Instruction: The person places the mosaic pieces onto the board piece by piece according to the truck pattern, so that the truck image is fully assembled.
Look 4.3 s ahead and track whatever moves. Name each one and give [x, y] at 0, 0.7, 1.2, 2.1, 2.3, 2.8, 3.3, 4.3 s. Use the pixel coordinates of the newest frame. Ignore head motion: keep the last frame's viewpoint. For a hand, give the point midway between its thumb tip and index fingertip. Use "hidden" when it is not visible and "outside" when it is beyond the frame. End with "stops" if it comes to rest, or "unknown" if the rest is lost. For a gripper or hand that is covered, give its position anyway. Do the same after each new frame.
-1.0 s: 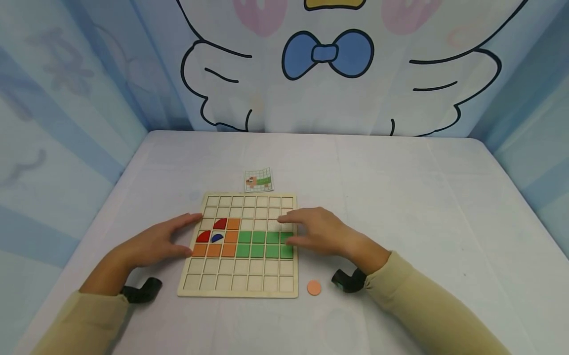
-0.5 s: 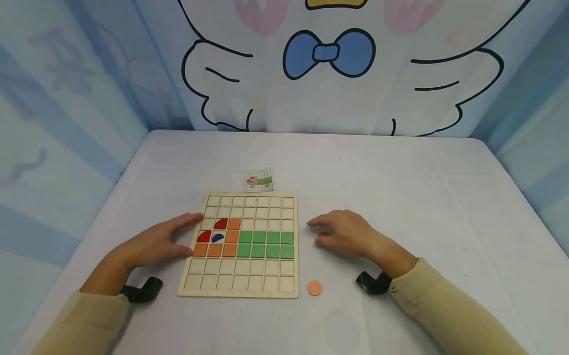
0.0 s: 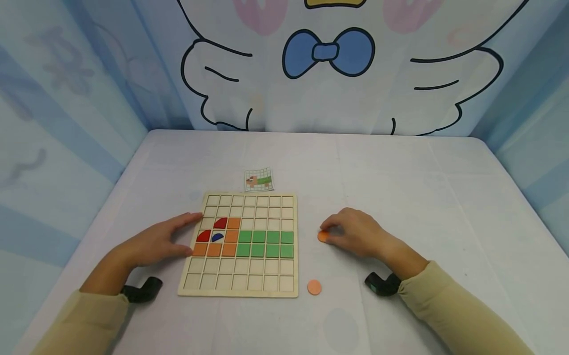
round orange mosaic piece: [323, 237] [320, 235] [305, 237] [230, 259] [223, 260] [217, 261] [214, 264] [210, 266]
right hand: [325, 234] [322, 233] [305, 236] [231, 258] [224, 258] [218, 258] [215, 261] [210, 264]

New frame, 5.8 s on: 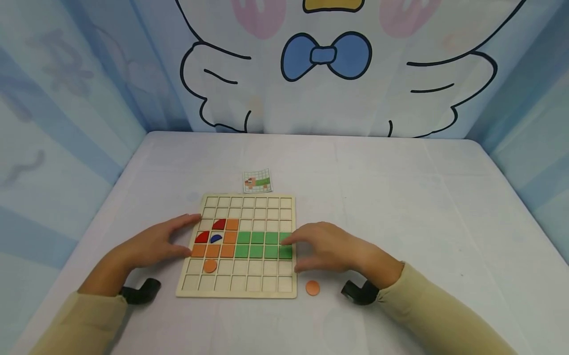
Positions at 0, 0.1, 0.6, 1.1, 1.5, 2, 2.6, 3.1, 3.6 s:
round orange mosaic piece: [313, 288] [313, 288] [311, 287] [306, 275] [303, 263] [303, 258] [302, 257] [297, 256] hidden
right hand: [291, 256] [295, 260] [302, 270] [300, 261] [299, 254] [302, 256] [302, 255] [297, 253] unknown

